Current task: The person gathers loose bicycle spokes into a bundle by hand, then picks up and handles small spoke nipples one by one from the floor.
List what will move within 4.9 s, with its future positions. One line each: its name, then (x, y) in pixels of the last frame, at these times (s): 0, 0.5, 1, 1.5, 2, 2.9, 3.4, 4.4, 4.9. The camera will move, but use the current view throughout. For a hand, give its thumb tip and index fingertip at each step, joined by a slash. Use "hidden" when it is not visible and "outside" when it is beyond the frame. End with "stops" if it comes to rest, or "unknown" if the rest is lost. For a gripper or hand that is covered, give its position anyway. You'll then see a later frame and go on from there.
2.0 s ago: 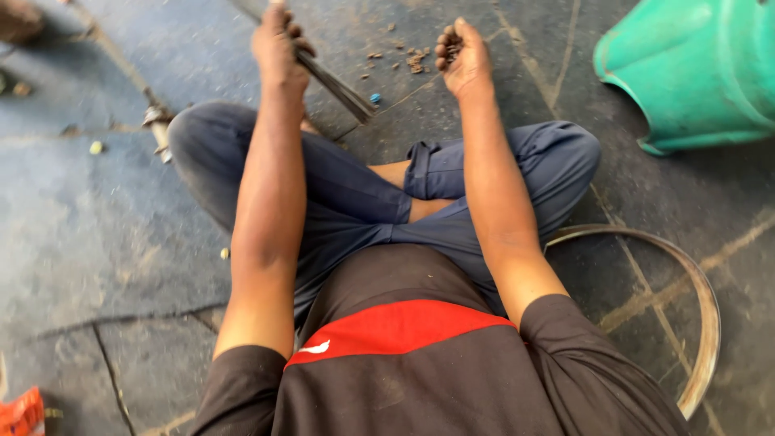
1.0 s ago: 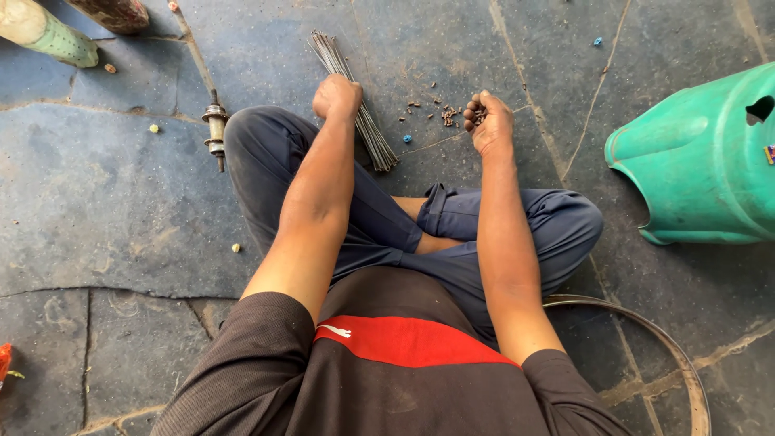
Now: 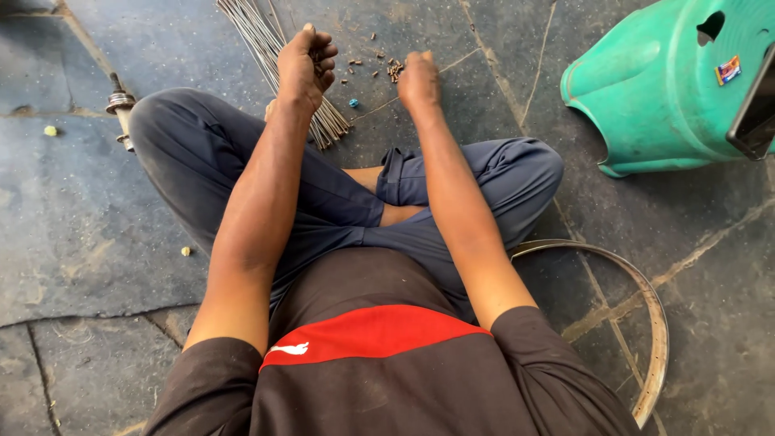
handful of small spoke nipples: (318, 61) (318, 56) (321, 64) (320, 61) (320, 64) (333, 73) (328, 72) (309, 69) (342, 88)
left hand: (307, 29)/(325, 40) (311, 30)/(327, 38) (314, 31)/(323, 43) (308, 31)/(322, 40) (303, 31)/(325, 38) (329, 40)/(345, 55) (322, 40)/(340, 52) (300, 41)/(312, 47) (339, 55)/(355, 76)
right hand: (409, 71)/(411, 65) (388, 70)/(385, 61) (347, 87)/(342, 53) (387, 90)/(362, 74) (389, 85)/(378, 79) (412, 78)/(416, 70) (393, 94)/(394, 88) (378, 93)/(371, 88) (371, 81)/(366, 72)

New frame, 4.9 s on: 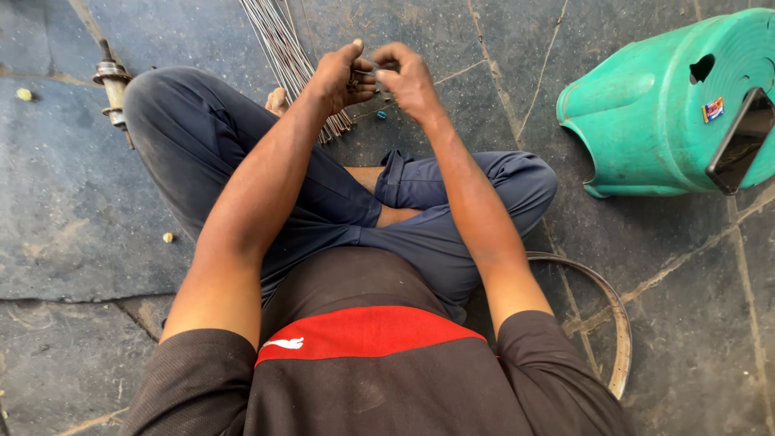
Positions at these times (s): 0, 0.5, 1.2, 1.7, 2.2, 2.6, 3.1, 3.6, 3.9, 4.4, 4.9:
handful of small spoke nipples: (355, 78) (339, 66) (337, 65) (336, 67) (336, 69) (349, 90) (355, 84) (342, 77) (347, 87) (335, 78) (342, 86)
left hand: (355, 43)/(369, 67) (340, 35)/(353, 50) (335, 35)/(348, 49) (337, 33)/(348, 51) (338, 36)/(350, 54) (361, 60)/(360, 81) (362, 51)/(370, 76) (343, 48)/(355, 63) (351, 55)/(359, 75) (335, 46)/(348, 65) (344, 52)/(352, 74)
right hand: (386, 75)/(381, 65) (398, 100)/(401, 88) (396, 106)/(390, 101) (389, 109)/(389, 102) (390, 108)/(387, 103) (390, 104)/(390, 103) (406, 64)/(405, 61) (392, 108)/(399, 97) (394, 98)/(396, 94) (369, 110)/(376, 98) (380, 85)/(381, 84)

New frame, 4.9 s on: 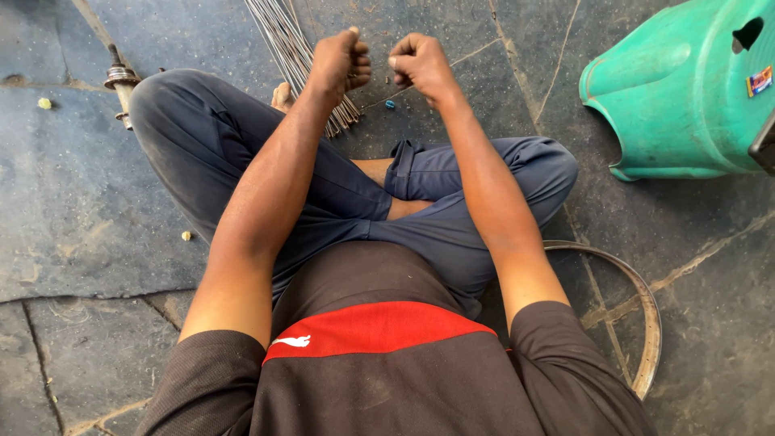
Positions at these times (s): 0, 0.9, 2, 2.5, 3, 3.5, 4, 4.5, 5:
bundle of metal bicycle spokes: (299, 57) (299, 57) (299, 57) (299, 37) (314, 70) (301, 39) outside outside (571, 5)
handful of small spoke nipples: (351, 63) (338, 53) (345, 37) (362, 24) (387, 18) outside outside outside outside
left hand: (353, 27)/(362, 50) (317, 13)/(344, 28) outside/(354, 9) outside/(375, 1) outside outside outside outside outside
right hand: (390, 60)/(392, 59) (392, 54)/(393, 43) (385, 7)/outside (345, 84)/(351, 48) (312, 64)/(314, 18) (323, 32)/(319, 12) (340, 13)/(349, 4) outside outside

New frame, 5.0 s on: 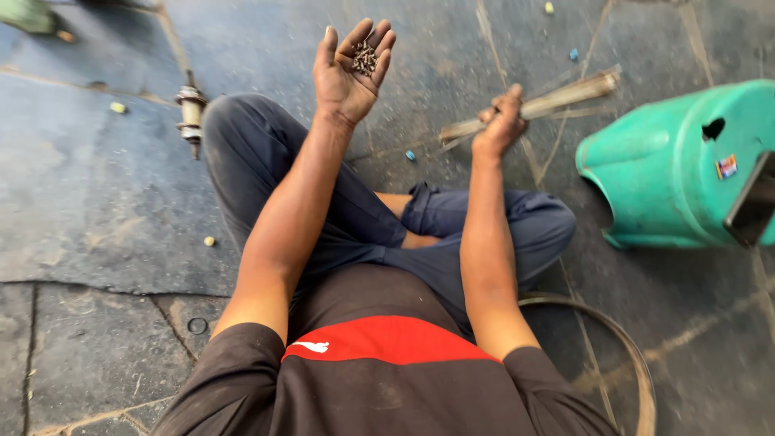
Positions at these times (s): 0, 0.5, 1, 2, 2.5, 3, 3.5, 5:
bundle of metal bicycle spokes: (530, 109) (523, 115) (464, 91) (441, 101) (432, 106) (474, 109) (468, 128) (416, 109)
handful of small spoke nipples: (363, 58) (326, 87) (108, 284) hidden hidden hidden hidden (391, 114)
left hand: (328, 32)/(366, 25) (299, 38)/(329, 24) (90, 249)/(99, 250) (198, 373)/(191, 372) (160, 249)/(164, 254) (380, 108)/(372, 107) (383, 121)/(382, 121) (433, 101)/(441, 98)
right hand: (518, 90)/(504, 104) (522, 90)/(507, 103) (436, 90)/(436, 93) unknown

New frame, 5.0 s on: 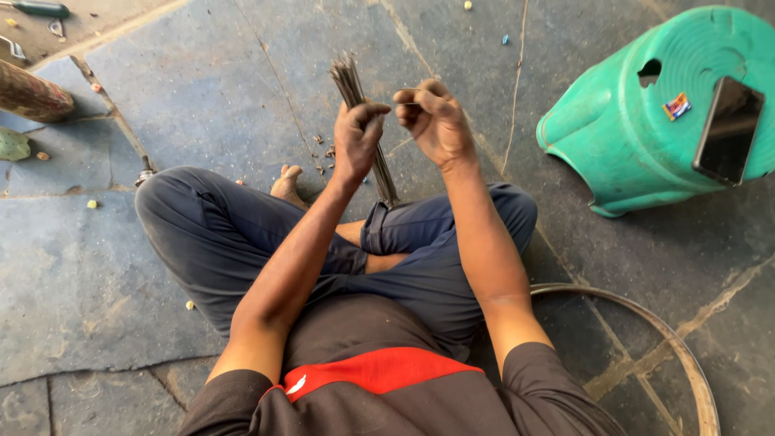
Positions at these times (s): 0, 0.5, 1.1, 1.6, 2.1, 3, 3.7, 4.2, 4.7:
bundle of metal bicycle spokes: (366, 131) (392, 137) (368, 113) (355, 116) (369, 112) (401, 125) (397, 123) (388, 112) (416, 146)
left hand: (380, 117)/(387, 112) (403, 139)/(422, 126) (396, 108)/(393, 104) (379, 102)/(376, 104) (376, 115)/(390, 106) (411, 142)/(415, 149) (421, 129)/(416, 93) (405, 110)/(406, 97) (432, 146)/(431, 133)
right hand: (425, 97)/(426, 96) (473, 65)/(468, 63) (404, 105)/(403, 106) (404, 122)/(392, 117) (404, 104)/(398, 80) (407, 111)/(405, 94) (413, 108)/(425, 47) (419, 153)/(417, 108) (529, 105)/(472, 75)

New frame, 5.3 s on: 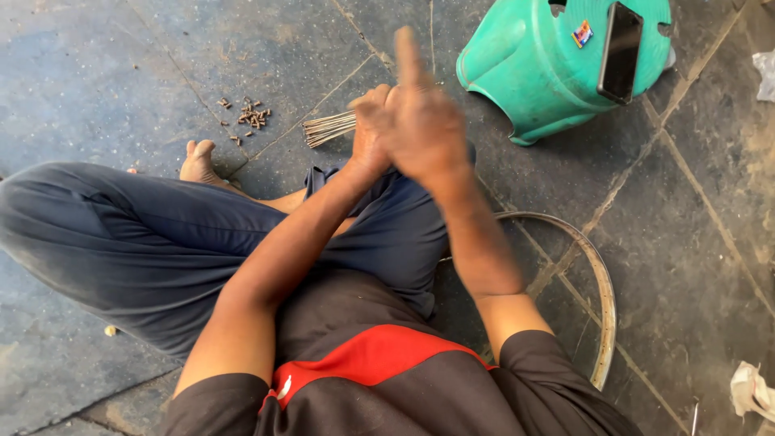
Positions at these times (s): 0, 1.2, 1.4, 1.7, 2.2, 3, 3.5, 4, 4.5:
bundle of metal bicycle spokes: (369, 117) (380, 81) (401, 67) (387, 63) (385, 71) stops
handful of small spoke nipples: (251, 116) (251, 116) (251, 116) (251, 116) (262, 115) (278, 114) (222, 81) (210, 69) (224, 65)
left hand: (406, 108)/(406, 94) (376, 88)/(365, 63) (285, 90)/(285, 71) (262, 108)/(259, 95) (255, 78)/(244, 70) (269, 75)/(280, 92) (247, 68)/(260, 77) (236, 65)/(241, 66) (233, 58)/(242, 59)
right hand: (358, 115)/(412, 37) (370, 97)/(372, 87) (385, 82)/(393, 81) (375, 82)/(387, 68) (256, 142)/(249, 105) (303, 100)/(296, 95) (322, 130)/(330, 119) (278, 158)/(274, 110) (273, 145)/(257, 137)

